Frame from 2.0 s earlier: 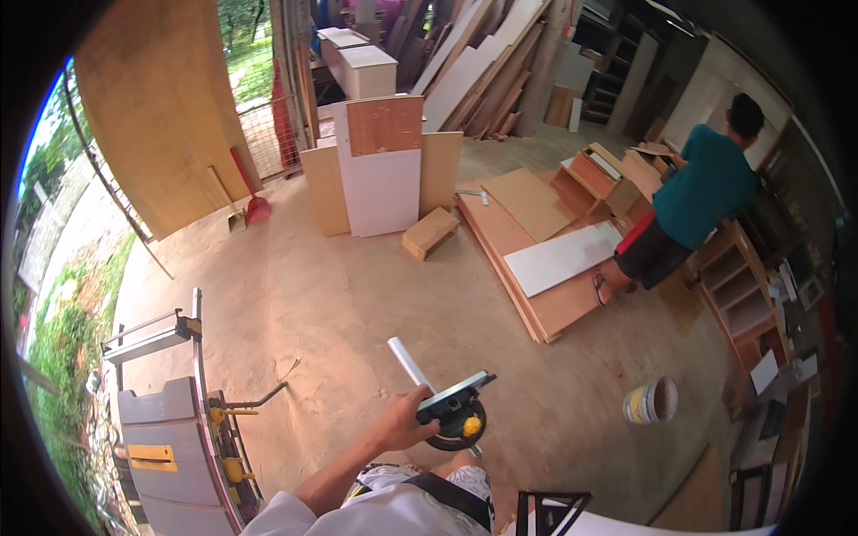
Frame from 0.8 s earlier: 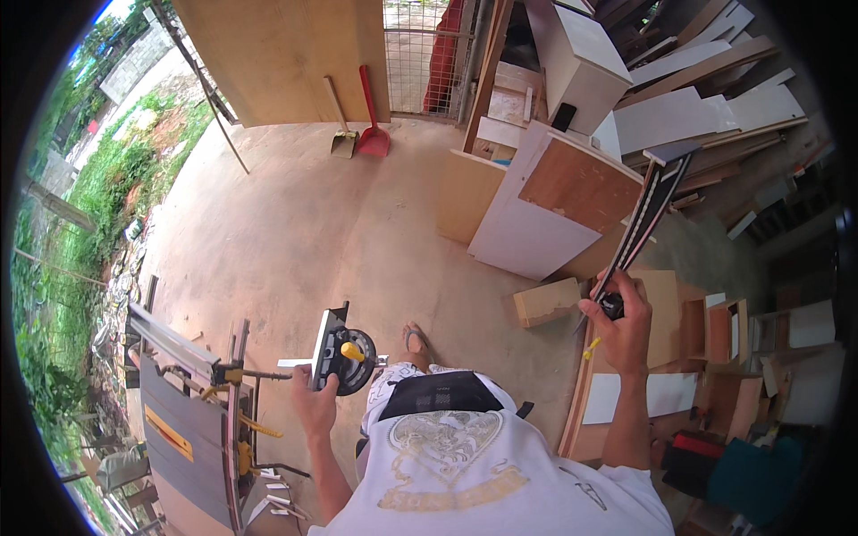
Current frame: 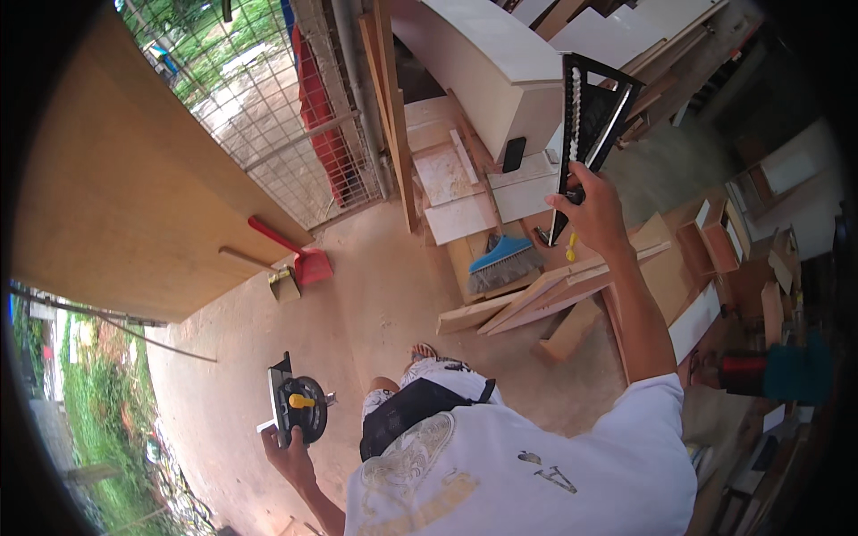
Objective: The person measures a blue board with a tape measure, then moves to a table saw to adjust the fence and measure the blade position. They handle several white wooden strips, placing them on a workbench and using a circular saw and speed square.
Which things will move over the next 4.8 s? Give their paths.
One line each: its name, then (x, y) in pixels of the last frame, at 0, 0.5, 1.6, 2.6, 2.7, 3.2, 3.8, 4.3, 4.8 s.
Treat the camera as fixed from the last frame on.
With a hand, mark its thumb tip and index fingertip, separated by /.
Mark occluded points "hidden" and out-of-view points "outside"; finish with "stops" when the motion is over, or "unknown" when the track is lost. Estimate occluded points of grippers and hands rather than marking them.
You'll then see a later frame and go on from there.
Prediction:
black miter gauge with yellow knob and metal bar: (296, 405) (280, 286) (345, 133) (485, 58) (496, 55) (524, 52) stops
black triangular speed square: (591, 118) (551, 63) (488, 26) stops
grey and yellow tape measure with yellow strap: (575, 196) hidden hidden (541, 66) (569, 71) (569, 64) (365, 135) (281, 305) (284, 347)
left hand: (298, 432)/(285, 429) (269, 307)/(257, 301) (327, 144)/(316, 136) (464, 53)/(469, 44) (480, 49)/(483, 40) (512, 53)/(507, 35) (258, 235)/(253, 237) (373, 349)/(369, 352) (366, 325)/(364, 345)
right hand: (551, 201)/(567, 169) (518, 106)/(532, 96) (478, 49)/(487, 43) (535, 72)/(543, 60) (560, 71)/(575, 67) (557, 62)/(573, 64) (360, 113)/(349, 143) (256, 301)/(276, 317) (269, 360)/(295, 368)

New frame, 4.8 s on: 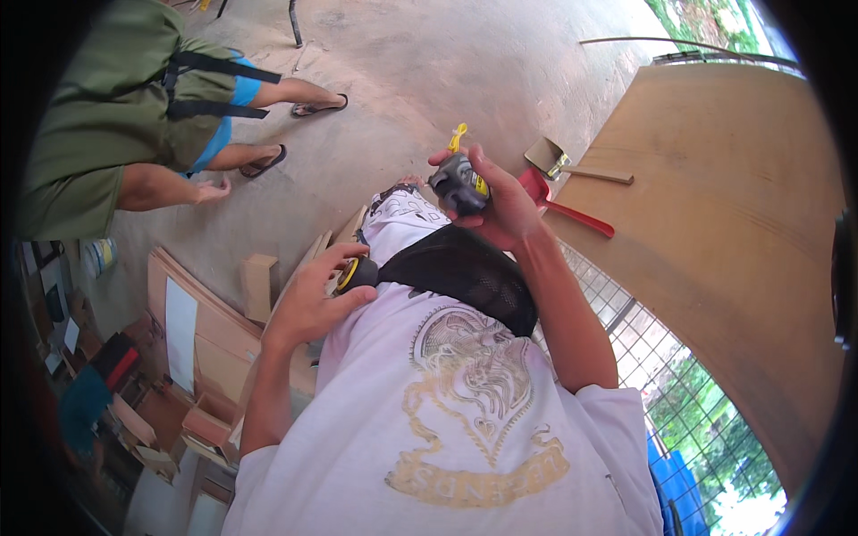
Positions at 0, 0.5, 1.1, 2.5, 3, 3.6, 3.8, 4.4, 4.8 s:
grey and yellow tape measure with yellow strap: (460, 185) (390, 325) (329, 331) (259, 312) (291, 325) (335, 359) (346, 372) (243, 330) (553, 267)
left hand: (368, 287)/(362, 252) (343, 320)/(377, 290) (357, 347)/(329, 332) (268, 324)/(271, 307) (311, 336)/(316, 328) (393, 341)/(375, 334) (390, 341)/(379, 336) (323, 377)/(330, 378) (475, 270)/(484, 261)
right hand: (470, 157)/(432, 161) (405, 358)/(304, 302) (334, 344)/(294, 303) (249, 326)/(226, 321) (280, 348)/(281, 335) (352, 383)/(352, 358) (371, 389)/(358, 371) (249, 339)/(251, 324) (561, 259)/(539, 239)

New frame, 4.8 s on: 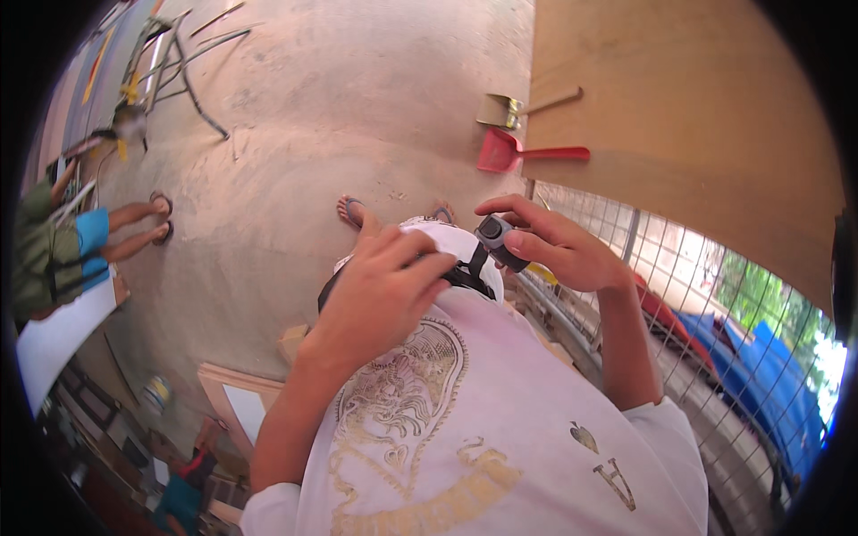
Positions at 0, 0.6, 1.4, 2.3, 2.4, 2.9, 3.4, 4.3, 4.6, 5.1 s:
grey and yellow tape measure with yellow strap: (503, 243) (534, 306) (535, 315) (524, 292) (523, 282) (505, 270) (487, 253) (350, 217) (321, 169) (351, 153)
left hand: (429, 283)/(432, 271) (481, 301)/(492, 296) (495, 308)/(498, 302) (495, 292)/(495, 280) (495, 291)/(494, 279) (486, 278)/(477, 270) (423, 233)/(410, 232) (334, 243)/(326, 236) (321, 191)/(311, 193) (308, 151)/(304, 143)
right hand: (502, 233)/(478, 220) (549, 314)/(536, 279) (545, 311)/(530, 291) (534, 300)/(517, 261) (529, 290)/(511, 257) (509, 277)/(489, 244) (492, 267)/(477, 235) (348, 233)/(349, 189) (323, 176)/(317, 156) (352, 167)/(343, 144)

